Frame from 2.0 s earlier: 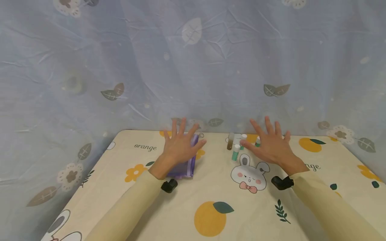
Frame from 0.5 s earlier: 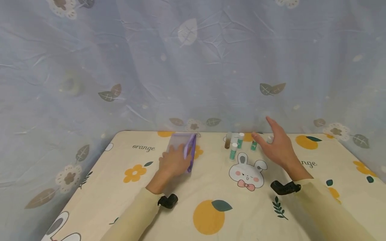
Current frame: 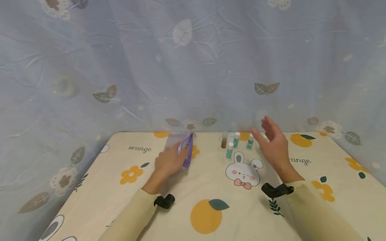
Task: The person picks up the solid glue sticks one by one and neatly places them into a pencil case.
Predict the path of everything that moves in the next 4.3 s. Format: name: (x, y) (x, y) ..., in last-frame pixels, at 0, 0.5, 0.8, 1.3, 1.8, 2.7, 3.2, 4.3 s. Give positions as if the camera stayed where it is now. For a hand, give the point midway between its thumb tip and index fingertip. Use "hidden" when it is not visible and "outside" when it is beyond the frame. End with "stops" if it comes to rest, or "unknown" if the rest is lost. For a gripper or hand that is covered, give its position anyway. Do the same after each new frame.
green glue stick with white cap: (230, 151) (230, 151) (230, 151) (230, 151) (229, 151) (229, 150) (226, 150) (211, 148)
right hand: (259, 123) (246, 132) (238, 139) (231, 146) (228, 150) (228, 148) (225, 147) (209, 145)

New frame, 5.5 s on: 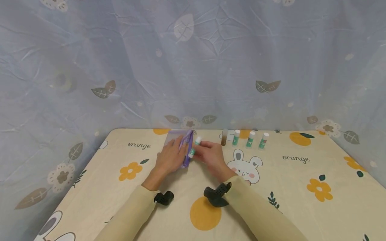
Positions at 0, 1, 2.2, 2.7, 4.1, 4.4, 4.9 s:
right hand: (194, 144) (185, 149) (183, 149) (185, 146) (200, 122) (203, 121) (216, 117)

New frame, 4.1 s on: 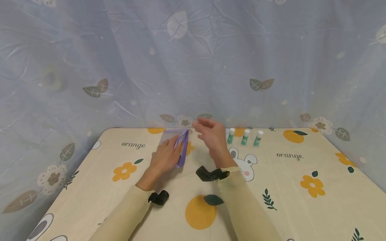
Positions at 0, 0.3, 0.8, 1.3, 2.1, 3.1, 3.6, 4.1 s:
right hand: (195, 121) (198, 120) (211, 116) (232, 112) (257, 113) (266, 113) (265, 118) (262, 123)

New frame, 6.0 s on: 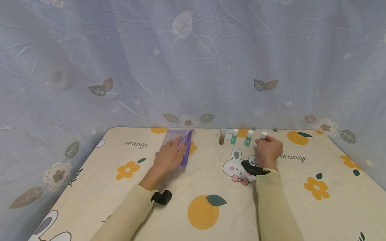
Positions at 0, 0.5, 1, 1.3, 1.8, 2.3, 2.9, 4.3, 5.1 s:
green glue stick with white cap: (262, 139) (263, 138) (264, 136) (264, 134) (266, 130) (268, 125) (268, 121) (255, 118) (238, 118)
right hand: (260, 137) (259, 138) (260, 135) (260, 134) (262, 130) (265, 124) (265, 120) (253, 116) (235, 118)

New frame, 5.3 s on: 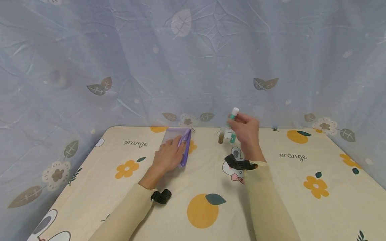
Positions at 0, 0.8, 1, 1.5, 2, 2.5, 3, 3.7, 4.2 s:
green glue stick with white cap: (233, 117) (215, 121) (210, 122) (200, 124) (196, 126) (193, 130) (190, 136) (187, 142) (186, 144)
right hand: (229, 116) (212, 121) (207, 122) (198, 125) (193, 126) (190, 131) (188, 135) (186, 142) (184, 145)

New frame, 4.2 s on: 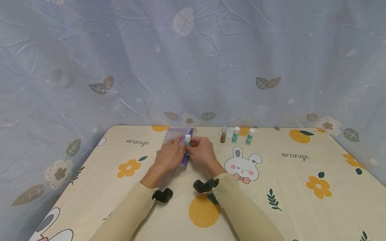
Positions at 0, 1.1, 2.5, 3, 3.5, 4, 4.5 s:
right hand: (185, 144) (185, 146) (184, 146) (188, 139) (193, 130) (196, 125) (202, 120)

